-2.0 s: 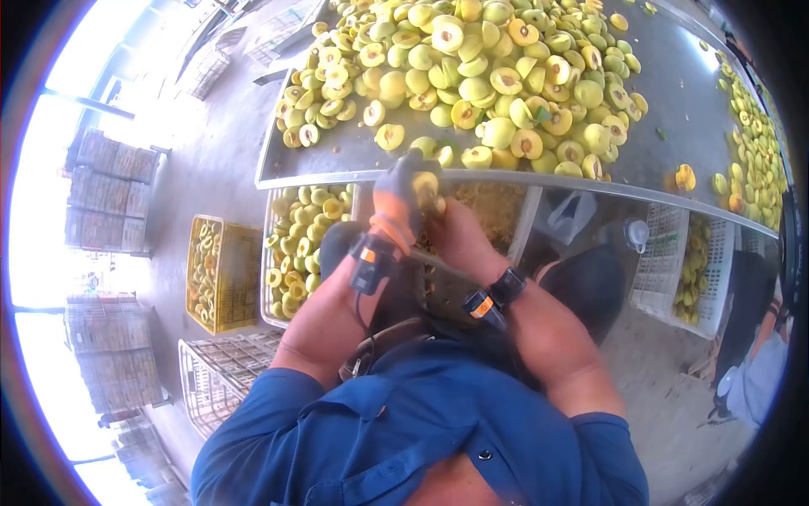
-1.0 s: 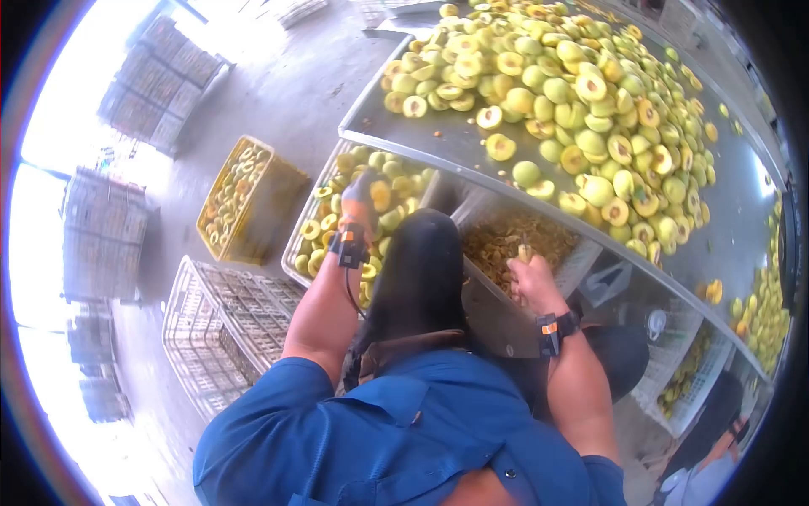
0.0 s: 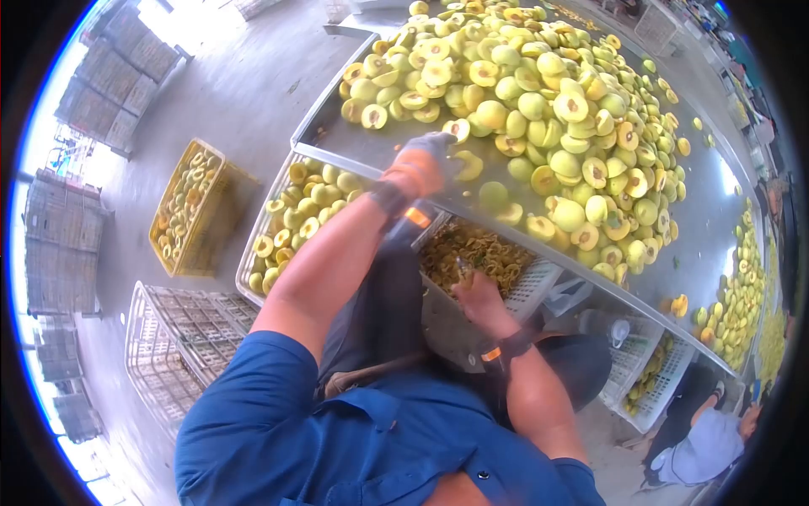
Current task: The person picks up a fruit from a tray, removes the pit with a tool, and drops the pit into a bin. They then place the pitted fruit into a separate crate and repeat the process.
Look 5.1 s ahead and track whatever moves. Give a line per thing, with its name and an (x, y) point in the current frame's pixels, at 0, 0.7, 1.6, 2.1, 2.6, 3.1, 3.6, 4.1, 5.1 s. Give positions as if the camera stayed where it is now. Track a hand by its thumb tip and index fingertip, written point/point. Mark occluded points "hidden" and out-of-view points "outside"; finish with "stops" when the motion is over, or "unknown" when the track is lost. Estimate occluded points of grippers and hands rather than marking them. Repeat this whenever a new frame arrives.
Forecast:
small pitting tool: (463, 271) (481, 278) (459, 276) (480, 258) (517, 263) (501, 286) (477, 276) stops
yellow peach half: (456, 129) (456, 129) (456, 129) (458, 145) (511, 233) (494, 251) (397, 195) (337, 216) hidden
left hand: (459, 162)/(454, 139) (343, 207)/(337, 194) (393, 154)/(389, 147) (460, 145)/(452, 137) (515, 240)/(499, 222) (489, 240)/(501, 224) (395, 179)/(394, 166) (328, 201)/(330, 204) (508, 209)/(507, 185)
right hand: (458, 286)/(464, 285) (469, 293)/(476, 292) (452, 291)/(459, 286) (473, 274)/(474, 266) (503, 272)/(497, 264) (484, 300)/(494, 311) (466, 288)/(468, 294) (476, 291)/(483, 287) (475, 287)/(483, 280)

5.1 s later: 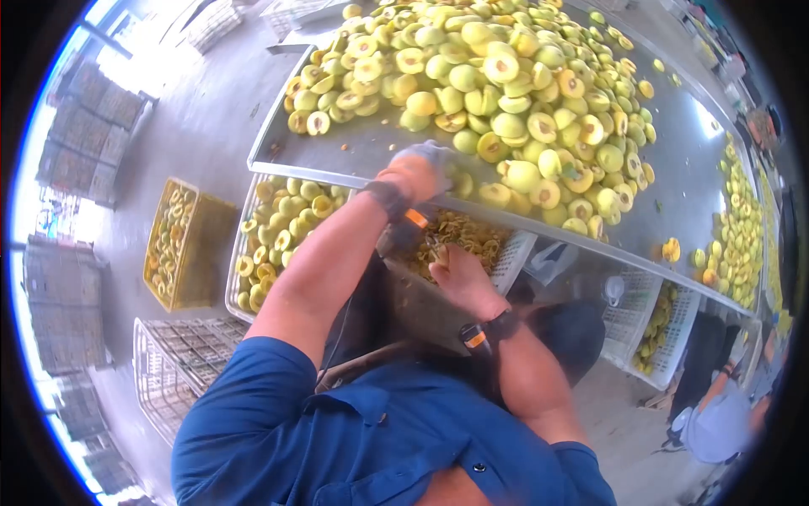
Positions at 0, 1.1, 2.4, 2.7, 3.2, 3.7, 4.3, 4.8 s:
small pitting tool: (439, 253) (471, 239) (455, 262) (445, 263) (447, 258) (444, 249) (447, 246) (449, 244)
green peach half: (447, 172) (451, 214) (455, 236) (432, 219) hidden hidden hidden hidden
left hand: (454, 183)/(451, 160) (448, 225)/(460, 194) (476, 226)/(477, 231) (439, 217)/(444, 205) (282, 208)/(288, 211) (258, 191)/(261, 191) (321, 146)/(321, 133) (413, 59)/(401, 41)
right hand: (435, 265)/(444, 258) (458, 256)/(449, 253) (436, 287)/(447, 294) (428, 289)/(438, 294) (440, 275)/(445, 280) (441, 262)/(449, 252) (468, 271)/(468, 250) (446, 258)/(456, 247)

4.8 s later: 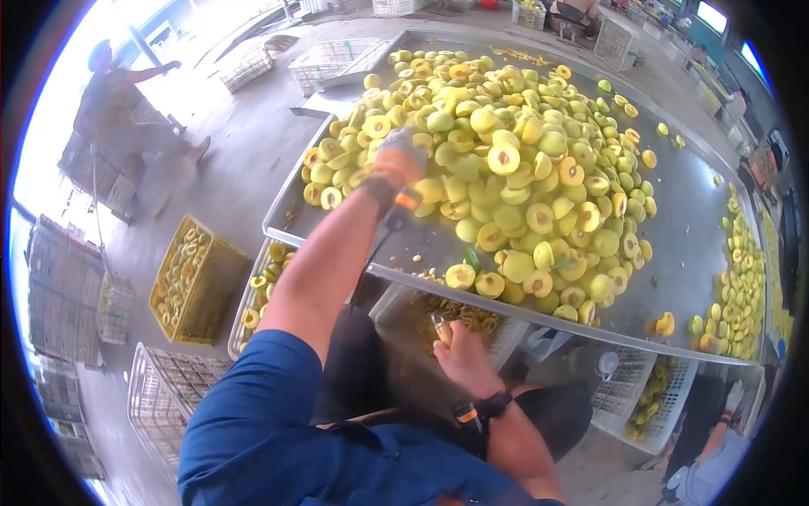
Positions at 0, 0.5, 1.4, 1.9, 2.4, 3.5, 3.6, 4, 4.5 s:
small pitting tool: (442, 329) (448, 311) (466, 323) (464, 329) (448, 331) (424, 327) (426, 324) (449, 315) (474, 319)
yellow peach half: hidden (431, 208) (465, 301) (463, 303) (335, 277) hidden hidden hidden hidden
yellow-green peach half: hidden hidden hidden hidden hidden hidden hidden (436, 213) (470, 300)
left hand: (422, 147)/(413, 126) (422, 205)/(418, 189) (461, 306)/(452, 294) (458, 304)/(459, 287) (326, 271)/(330, 262) (430, 131)/(439, 105) (438, 139)/(456, 118) (432, 212)/(439, 196) (467, 308)/(470, 272)
right hand: (438, 342)/(449, 332) (441, 325)/(450, 312) (456, 329)/(450, 321) (452, 341)/(452, 347) (439, 340)/(448, 341) (416, 337)/(428, 334) (419, 334)/(431, 331) (438, 324)/(440, 318) (464, 329)/(462, 316)

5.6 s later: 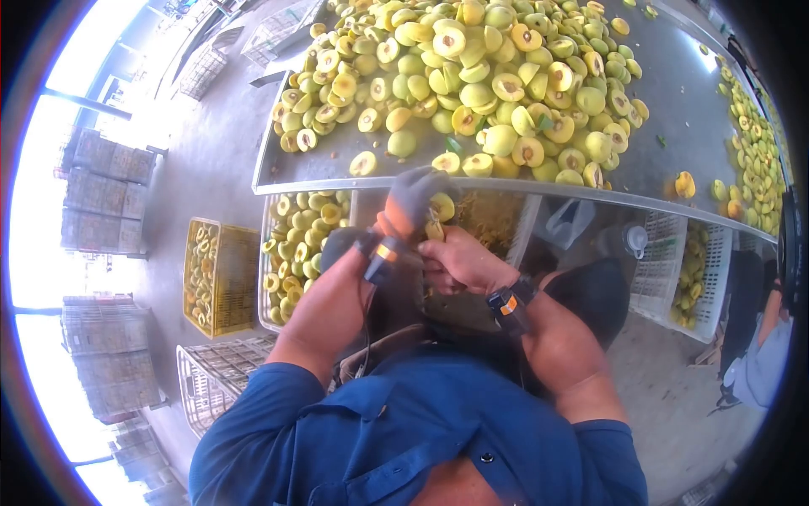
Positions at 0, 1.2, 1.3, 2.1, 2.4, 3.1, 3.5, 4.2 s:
small pitting tool: (434, 228) (441, 228) (438, 231) (426, 238) (423, 238) (420, 234) (430, 248) (437, 248)
yellow-green peach half: (440, 206) (312, 214) (309, 223) hidden hidden hidden hidden hidden
left hand: (448, 204)/(450, 184) (305, 202)/(304, 194) (311, 220)/(305, 214) (249, 223)/(250, 226) (285, 114)/(280, 109) (277, 205)/(274, 198) (293, 226)/(287, 219) (318, 178)/(320, 176)
right hand: (420, 247)/(429, 254) (437, 240)/(447, 231) (435, 243)/(445, 234) (423, 249)/(433, 240) (417, 247)/(429, 240) (418, 246)/(429, 240) (423, 258)/(433, 250) (431, 257)/(438, 252)

